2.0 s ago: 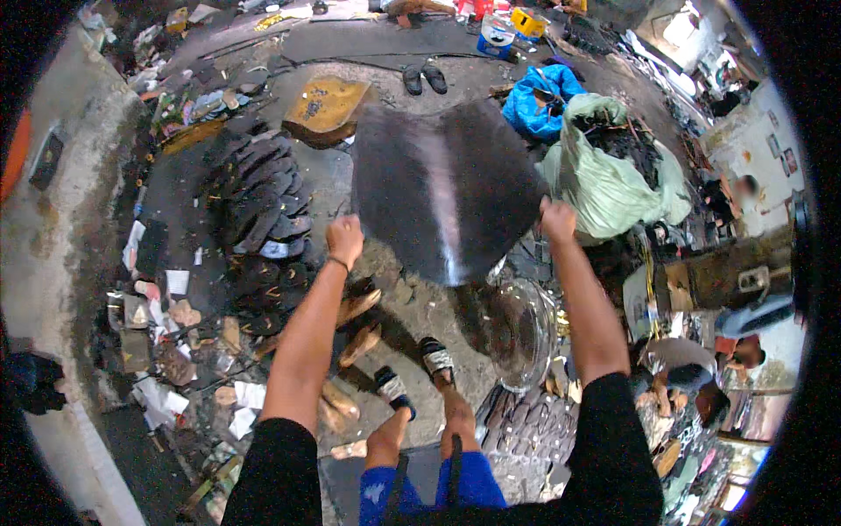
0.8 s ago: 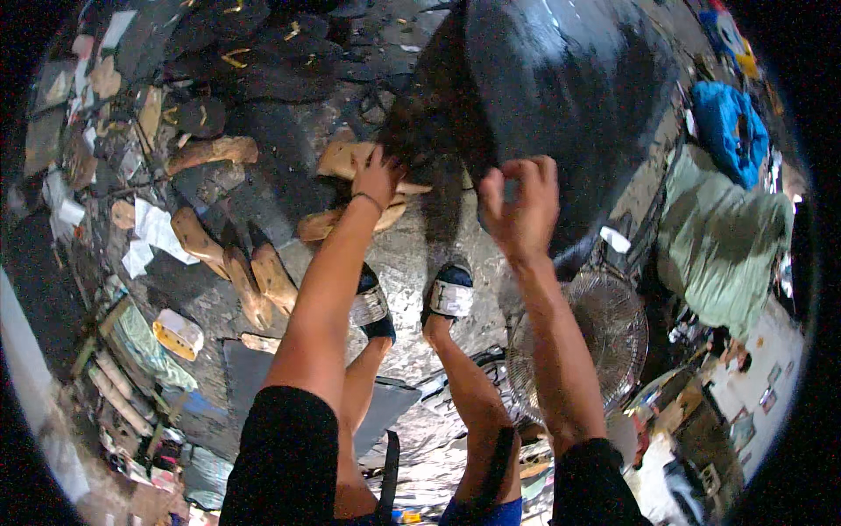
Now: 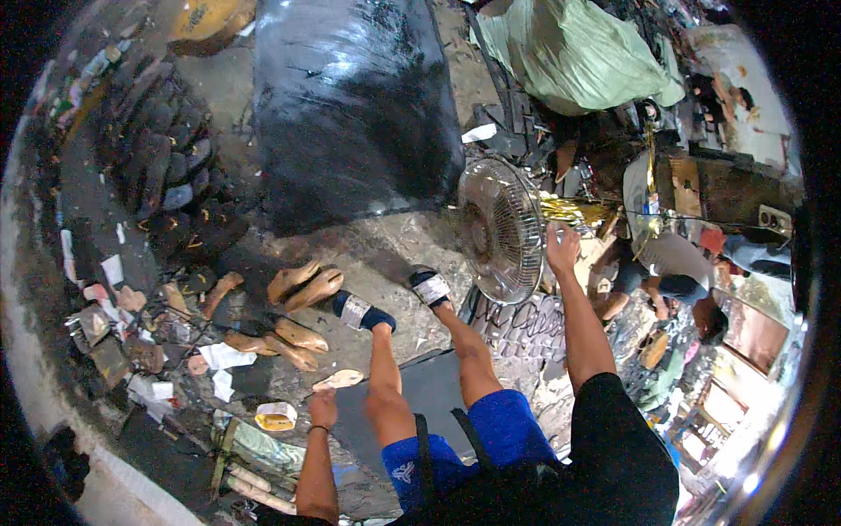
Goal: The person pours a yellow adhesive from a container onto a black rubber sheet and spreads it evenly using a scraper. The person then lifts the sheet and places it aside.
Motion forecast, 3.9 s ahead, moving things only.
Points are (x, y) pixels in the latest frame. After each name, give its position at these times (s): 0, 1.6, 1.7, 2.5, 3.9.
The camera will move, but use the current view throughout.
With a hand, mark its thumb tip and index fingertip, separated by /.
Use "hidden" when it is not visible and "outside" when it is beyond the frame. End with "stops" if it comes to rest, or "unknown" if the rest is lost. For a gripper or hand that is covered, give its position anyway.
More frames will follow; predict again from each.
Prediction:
glossy glue-coated black rubber sheet: (355, 105) (355, 105) (355, 105) (298, 150) (263, 396)
electric fan with wire cage: (502, 230) (549, 226) (557, 229) (513, 209) hidden
left hand: (331, 389)/(333, 388) (307, 246)/(292, 242) (310, 239)/(291, 234) (220, 298)/(218, 295) (488, 436)/(490, 425)
right hand: (550, 227)/(555, 231) (608, 248)/(616, 239) (618, 251)/(625, 245) (568, 235)/(574, 218) (288, 421)/(283, 419)

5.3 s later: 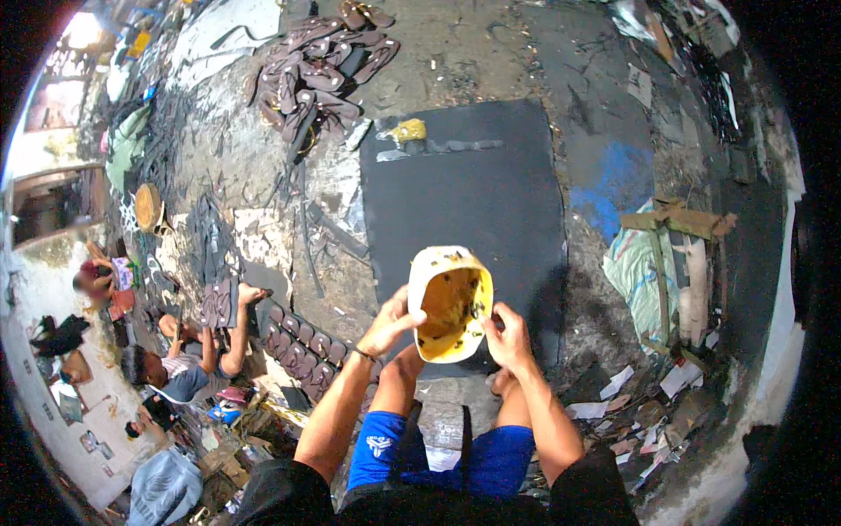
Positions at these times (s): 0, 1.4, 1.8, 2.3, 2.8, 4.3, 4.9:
plastic tub of yellow adhesive: (449, 305) (295, 161) (307, 112) (374, 60) (337, 59) (312, 84) (324, 85)
flat glue scraper: (386, 129) (347, 139) (397, 91) (483, 117) (467, 94) (450, 79) (443, 65)
left hand: (424, 317)/(425, 283) (301, 168)/(273, 156) (317, 137)/(289, 110) (363, 112)/(344, 68) (341, 113)/(311, 79) (344, 127)/(298, 95) (343, 116)/(289, 88)
right hand: (482, 316)/(485, 317) (347, 135)/(344, 133) (398, 82)/(402, 75) (491, 109)/(499, 103) (471, 89)/(475, 80) (455, 80)/(457, 72) (452, 72)/(455, 60)

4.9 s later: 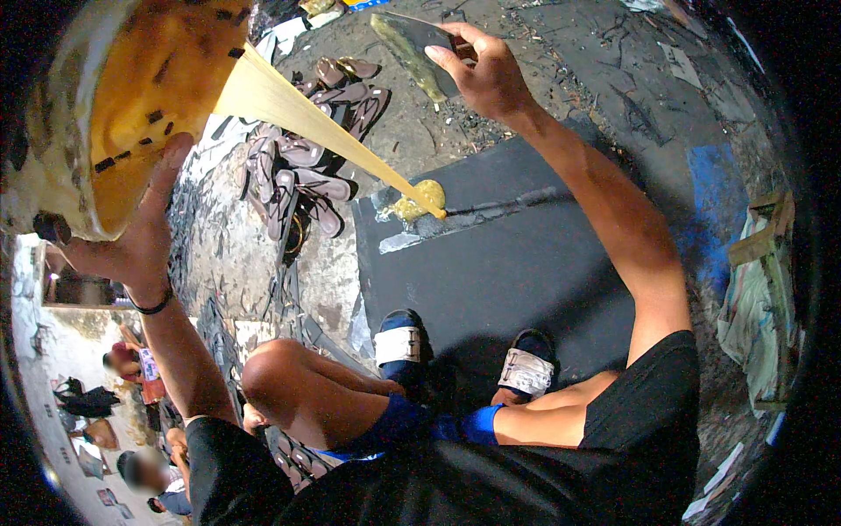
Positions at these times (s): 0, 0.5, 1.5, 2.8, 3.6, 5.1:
plastic tub of yellow adhesive: (131, 112) (116, 83) (199, 263) hidden hidden hidden
flat glue scraper: (417, 53) (368, 5) (379, 168) (625, 333) (627, 246) (593, 258)
left hand: (137, 157)/(67, 136) (165, 120)/(56, 132) (184, 296)/(190, 281) (380, 297)/(377, 290) (391, 297)/(381, 287) (389, 300)/(381, 289)
right hand: (430, 53)/(434, 38) (400, 31)/outside (402, 168)/(387, 160) (630, 357)/(631, 342) (627, 243)/(636, 252) (616, 263)/(599, 252)

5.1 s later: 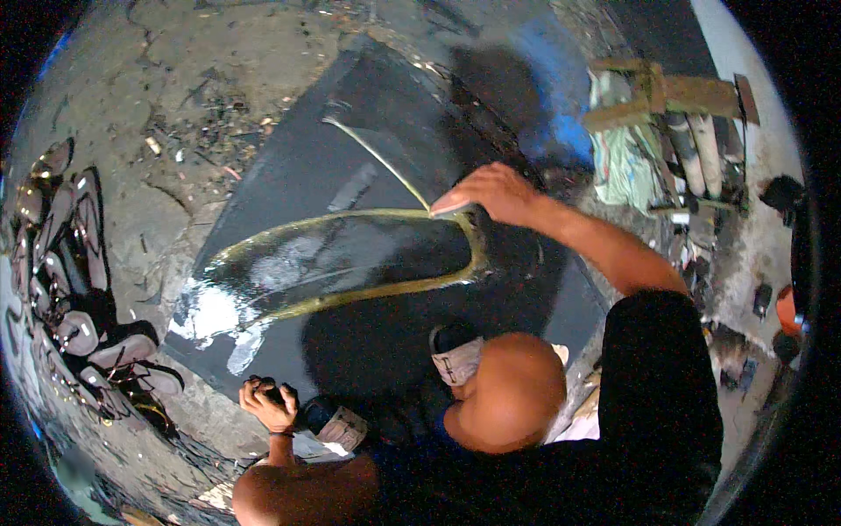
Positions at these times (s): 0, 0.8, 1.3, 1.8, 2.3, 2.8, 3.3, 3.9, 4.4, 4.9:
flat glue scraper: (453, 208) (391, 138) (342, 98) (251, 207) (188, 300) (174, 337) (290, 216) (434, 218) (340, 212) (202, 315)
left hand: (282, 389)/(266, 387) (288, 383)/(273, 381) (288, 386)/(275, 386) (295, 380)/(281, 379) (291, 378)/(279, 375) (290, 378)/(278, 376) (290, 382)/(279, 382) (284, 384)/(265, 379) (284, 404)/(256, 402) (303, 409)/(281, 413)
right hand: (482, 201)/(456, 199) (385, 137)/(402, 135) (341, 104)/(348, 92) (256, 216)/(259, 199) (200, 310)/(196, 291) (189, 341)/(182, 331) (311, 215)/(294, 226) (452, 227)/(439, 214) (348, 221)/(349, 208) (212, 323)/(206, 310)

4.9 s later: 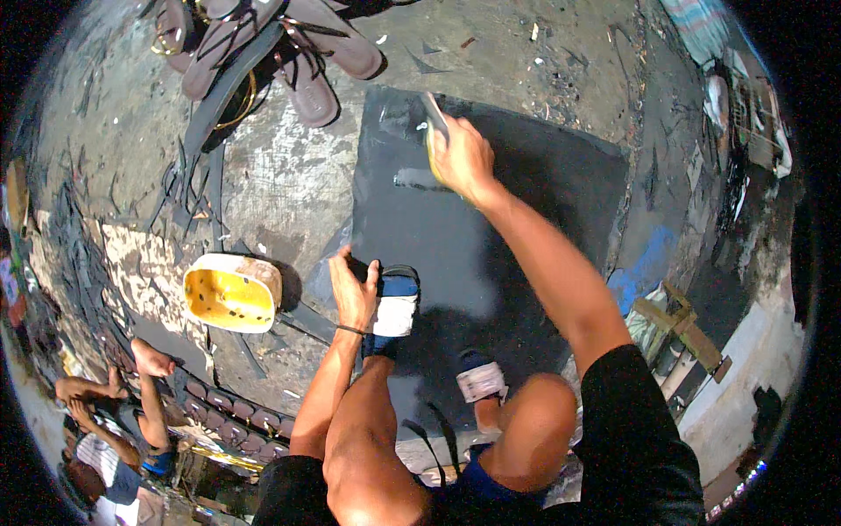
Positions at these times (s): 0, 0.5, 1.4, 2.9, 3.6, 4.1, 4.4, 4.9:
flat glue scraper: (435, 121) (389, 139) (579, 268) (363, 296) (549, 302) (533, 359) (564, 335) (470, 261)
left hand: (371, 263)/(349, 245) (369, 265)/(353, 254) (320, 260)/(309, 241) (362, 324)/(351, 313) (346, 329)/(335, 327) (331, 327)/(323, 320) (339, 326)/(324, 311) (357, 342)/(348, 337)
right hand: (438, 136)/(440, 123) (408, 147)/(388, 141) (581, 284)/(587, 266) (394, 271)/(358, 282) (557, 308)/(545, 302) (537, 366)/(541, 357) (562, 335)/(569, 328) (466, 273)/(470, 259)

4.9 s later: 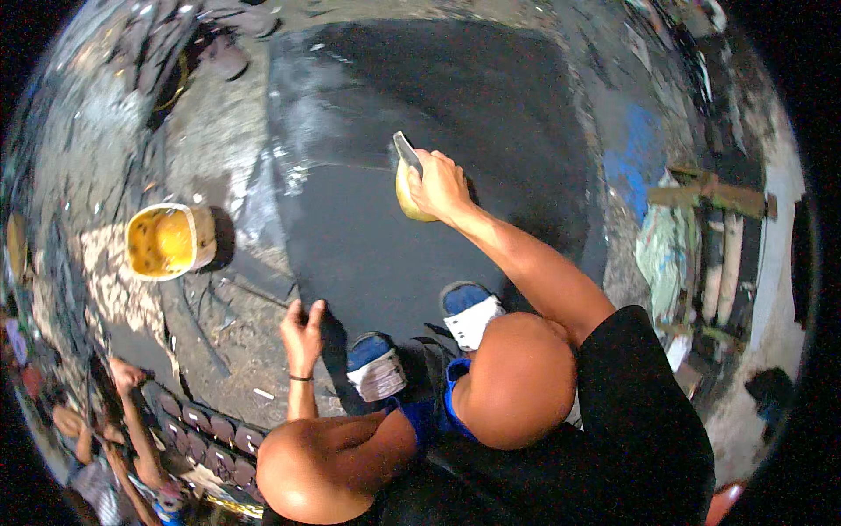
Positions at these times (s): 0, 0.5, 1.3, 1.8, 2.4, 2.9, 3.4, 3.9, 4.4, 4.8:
flat glue scraper: (409, 158) (308, 290) (564, 252) (673, 266) (679, 288) (675, 279) (563, 224) (426, 210) (314, 172) (326, 203)
beige sole-shaped cutout: (532, 365) (532, 365) (532, 365) (532, 365) (532, 365) (616, 390) hidden hidden hidden hidden
left hand: (315, 304)/(307, 303) (329, 323)/(321, 318) (309, 336)/(301, 334) (416, 240)/(403, 231) (512, 330)/(518, 329) (598, 394)/(599, 380) (410, 356)/(395, 351) (368, 357)/(353, 338) stops
right hand: (409, 171)/(410, 159) (328, 258)/(291, 279) (582, 257)/(564, 249) (673, 281)/(680, 264) (675, 303)/(682, 291) (667, 283)/(672, 270) (560, 235)/(564, 227) (428, 216)/(427, 203) (336, 170)/(327, 161) (343, 226)/(334, 208)

